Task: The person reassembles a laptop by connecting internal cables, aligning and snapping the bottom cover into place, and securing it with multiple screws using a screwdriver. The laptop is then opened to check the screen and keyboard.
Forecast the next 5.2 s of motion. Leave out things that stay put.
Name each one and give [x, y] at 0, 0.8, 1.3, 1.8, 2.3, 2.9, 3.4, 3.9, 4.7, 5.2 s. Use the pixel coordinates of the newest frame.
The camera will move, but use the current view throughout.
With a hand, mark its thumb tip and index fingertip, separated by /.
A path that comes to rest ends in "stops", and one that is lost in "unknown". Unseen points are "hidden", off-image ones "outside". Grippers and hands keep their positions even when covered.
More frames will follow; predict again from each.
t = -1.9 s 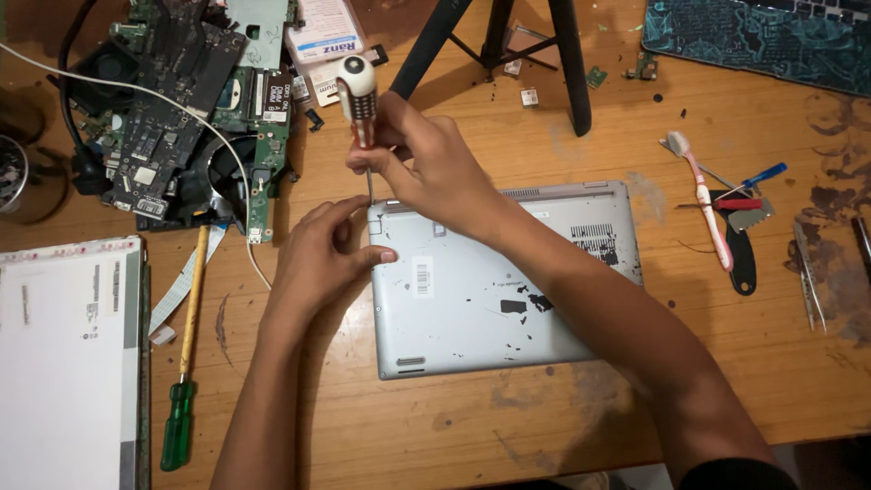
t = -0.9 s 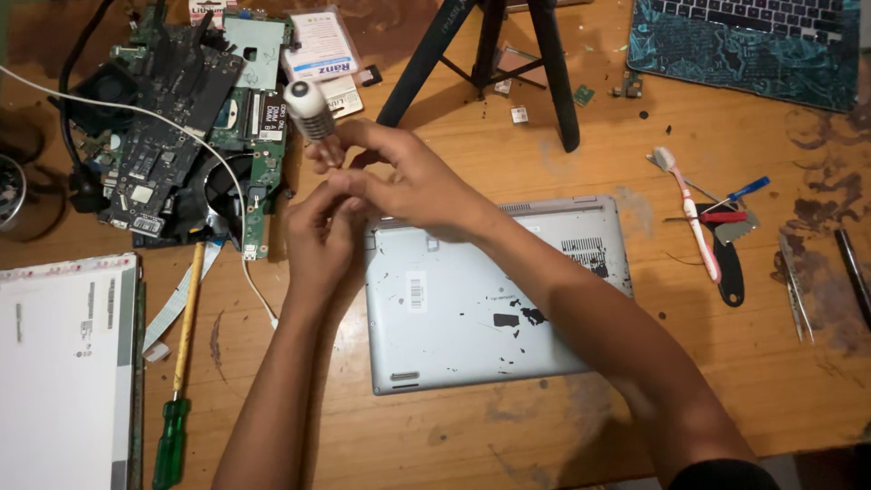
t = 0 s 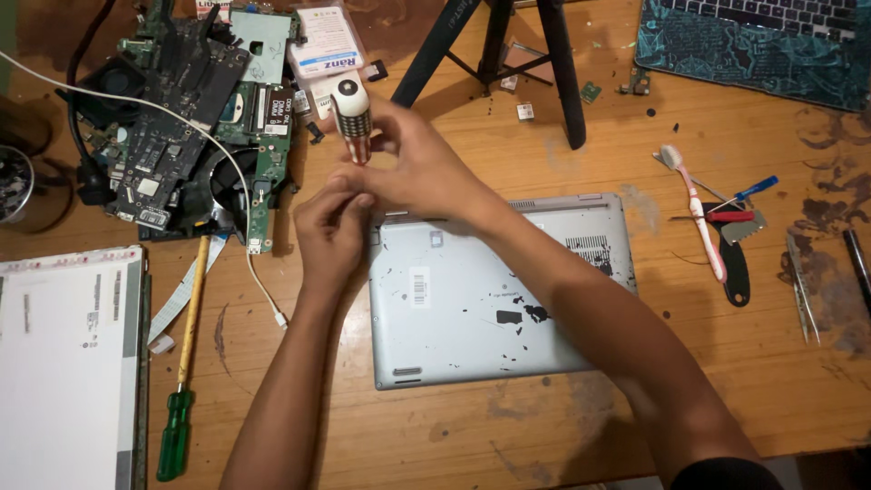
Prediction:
stars-and-stripes screwdriver with white cap: [357, 136] [333, 130] [330, 142] [334, 140] [374, 162] [353, 242] [326, 290] [315, 303] [326, 299] [326, 296]
left hand: [362, 195]/[368, 193] [355, 197]/[359, 192] [352, 201]/[360, 187] [353, 201]/[362, 186] [370, 244]/[371, 233] [370, 310]/[377, 300] [364, 316]/[354, 305] [366, 324]/[358, 294] [335, 314]/[342, 311] [339, 313]/[344, 300]
right hand: [333, 178]/[331, 131] [331, 165]/[319, 148] [334, 176]/[318, 160] [331, 176]/[324, 161] [364, 201]/[349, 176] [354, 279]/[339, 255] [348, 315]/[351, 290] [352, 317]/[327, 298] [356, 315]/[331, 301] [341, 324]/[330, 308]

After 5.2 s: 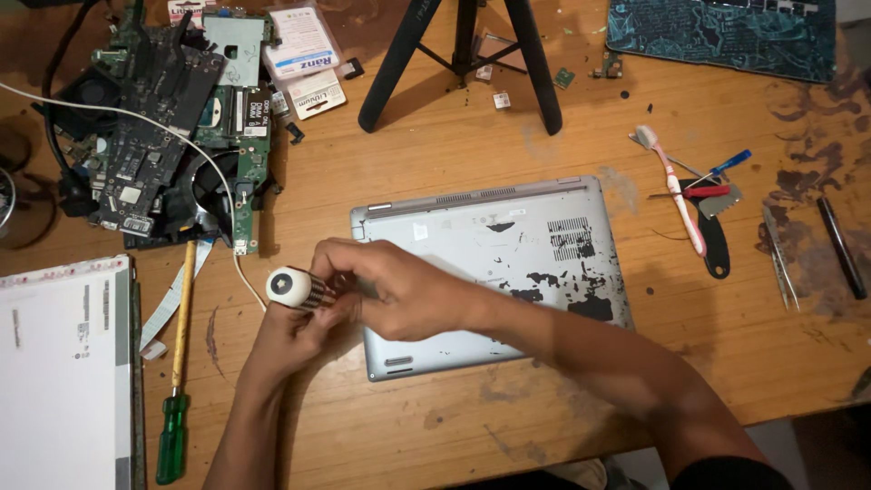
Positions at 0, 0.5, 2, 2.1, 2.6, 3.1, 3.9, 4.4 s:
stars-and-stripes screwdriver with white cap: [313, 291] [314, 300] [333, 303] [332, 312] [336, 322] [336, 333] [333, 336] [333, 351]
left hand: [332, 311]/[337, 298] [332, 319]/[334, 303] [345, 326]/[350, 331] [350, 340]/[355, 335] [344, 356]/[359, 347] [336, 354]/[349, 354] [338, 355]/[351, 354] [340, 375]/[353, 362]
right hand: [329, 318]/[318, 302] [328, 326]/[309, 320] [341, 334]/[340, 320] [343, 343]/[342, 334] [348, 352]/[328, 346] [356, 357]/[344, 358] [359, 358]/[347, 357] [346, 390]/[336, 354]

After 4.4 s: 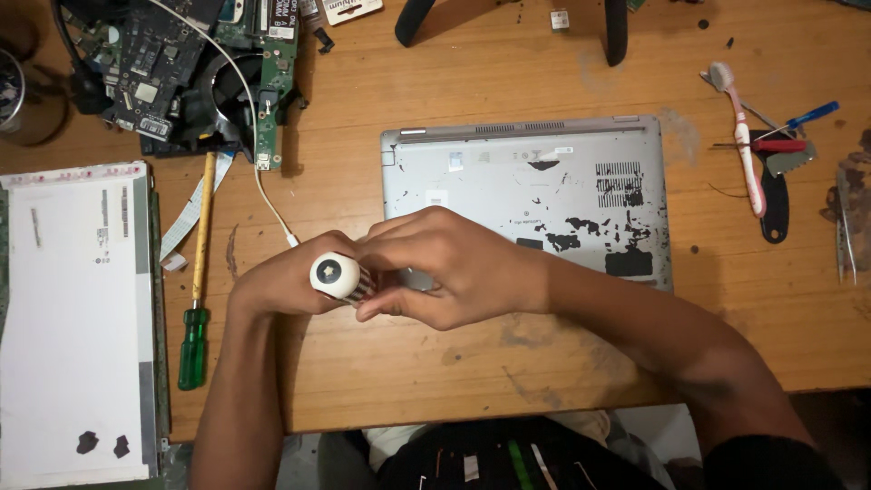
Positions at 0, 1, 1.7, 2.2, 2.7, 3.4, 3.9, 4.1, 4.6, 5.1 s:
stars-and-stripes screwdriver with white cap: [354, 282] [358, 326] [361, 311] [362, 303] [364, 313] [353, 322] [344, 348] [340, 335] [337, 352] [774, 162]
left hand: [357, 307]/[372, 295] [370, 316]/[362, 315] [370, 324]/[366, 311] [368, 322]/[368, 308] [373, 327]/[372, 312] [364, 328]/[362, 319] [361, 313]/[362, 312] [357, 309]/[350, 309] [363, 328]/[372, 322] [370, 296]/[396, 260]
right hand: [366, 324]/[356, 285] [385, 346]/[349, 319] [362, 366]/[366, 305] [355, 356]/[370, 296] [360, 368]/[365, 302] [377, 351]/[343, 324] [380, 346]/[344, 336] [367, 350]/[354, 326] [363, 361]/[337, 342] [761, 186]/[722, 163]

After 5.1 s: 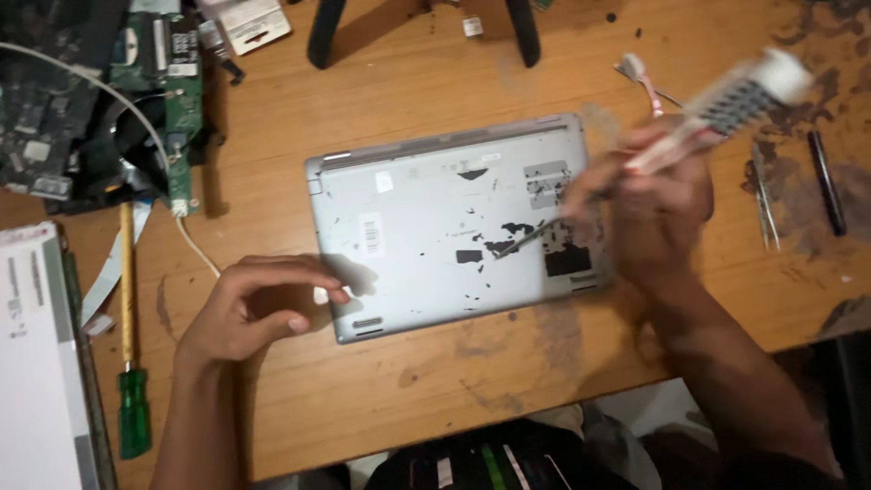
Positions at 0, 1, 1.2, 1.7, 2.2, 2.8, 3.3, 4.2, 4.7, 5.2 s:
stars-and-stripes screwdriver with white cap: [667, 150] [802, 272] [792, 272] [718, 291] [718, 264] [770, 270] [779, 284] [764, 283] [769, 293] [813, 218]
left hand: [310, 329]/[335, 287] [326, 312]/[346, 287] [328, 313]/[348, 285] [409, 283]/[418, 271] [644, 284]/[652, 265] [651, 284]/[669, 272] [650, 288]/[673, 278] [620, 276]/[661, 280] [633, 286]/[669, 285] [627, 241]/[656, 227]
right hand: [660, 173]/[624, 155] [755, 275]/[778, 263] [742, 270]/[768, 262] [669, 290]/[674, 276] [654, 276]/[724, 241] [689, 284]/[745, 249] [697, 289]/[738, 260] [729, 292]/[713, 274] [736, 308]/[722, 285] [753, 225]/[746, 207]

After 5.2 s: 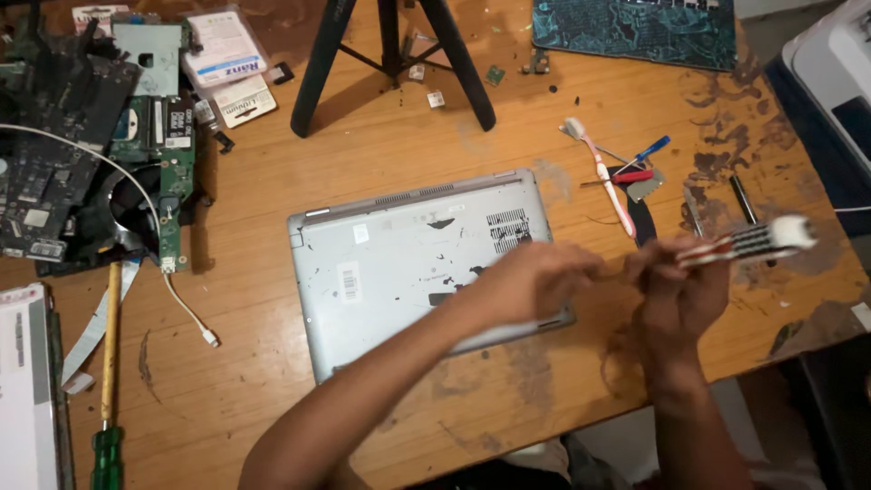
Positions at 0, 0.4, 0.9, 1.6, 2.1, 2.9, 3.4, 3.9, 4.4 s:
stars-and-stripes screwdriver with white cap: [714, 250] [670, 200] [666, 200] [638, 204] [639, 207] [646, 207] [649, 211] [651, 208] [647, 196]
left hand: [571, 278]/[594, 265] [526, 243]/[565, 221] [531, 247]/[573, 231] [586, 247]/[585, 233] [580, 245]/[580, 240] [575, 249]/[584, 240] [567, 250]/[584, 242] [568, 248]/[581, 243] [558, 253]/[551, 239]
right hand: [669, 258]/[663, 244] [635, 218]/[631, 202] [630, 220]/[626, 200] [576, 226]/[602, 211] [577, 237]/[609, 224] [631, 221]/[615, 212] [624, 221]/[613, 218] [628, 231]/[613, 218] [607, 215]/[596, 217]

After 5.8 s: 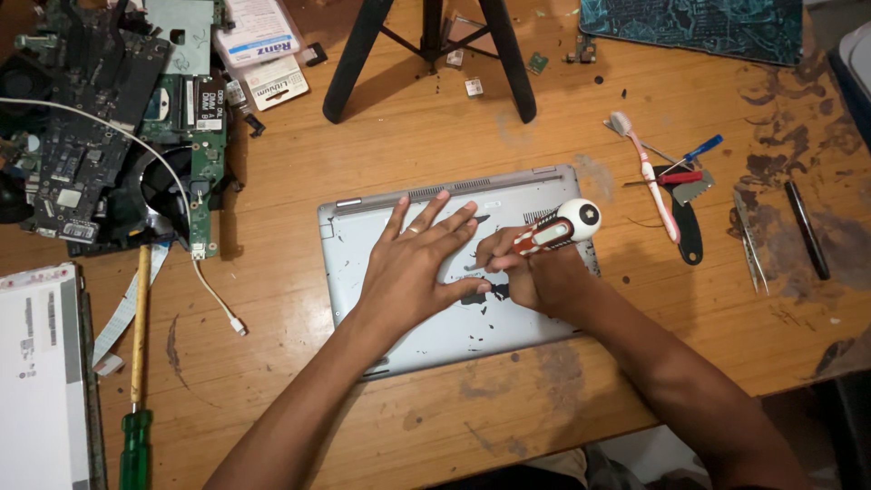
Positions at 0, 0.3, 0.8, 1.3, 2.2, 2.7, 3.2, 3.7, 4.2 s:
stars-and-stripes screwdriver with white cap: [540, 238] [548, 234] [529, 232] [522, 220] [519, 236] [519, 236] [514, 234] [525, 245] [526, 234]
left hand: [486, 296]/[473, 228] [487, 296]/[472, 229] [487, 296]/[472, 229] [487, 297]/[476, 223] [482, 267]/[488, 256] [484, 269]/[485, 256] [466, 265]/[490, 251] [464, 274]/[485, 260] [466, 269]/[486, 257]
right hand: [497, 256]/[498, 253] [504, 245]/[498, 251] [501, 249]/[493, 253] [470, 258]/[485, 249] [487, 269]/[517, 236] [495, 258]/[500, 229] [497, 256]/[493, 232] [497, 286]/[487, 248] [499, 265]/[499, 240]

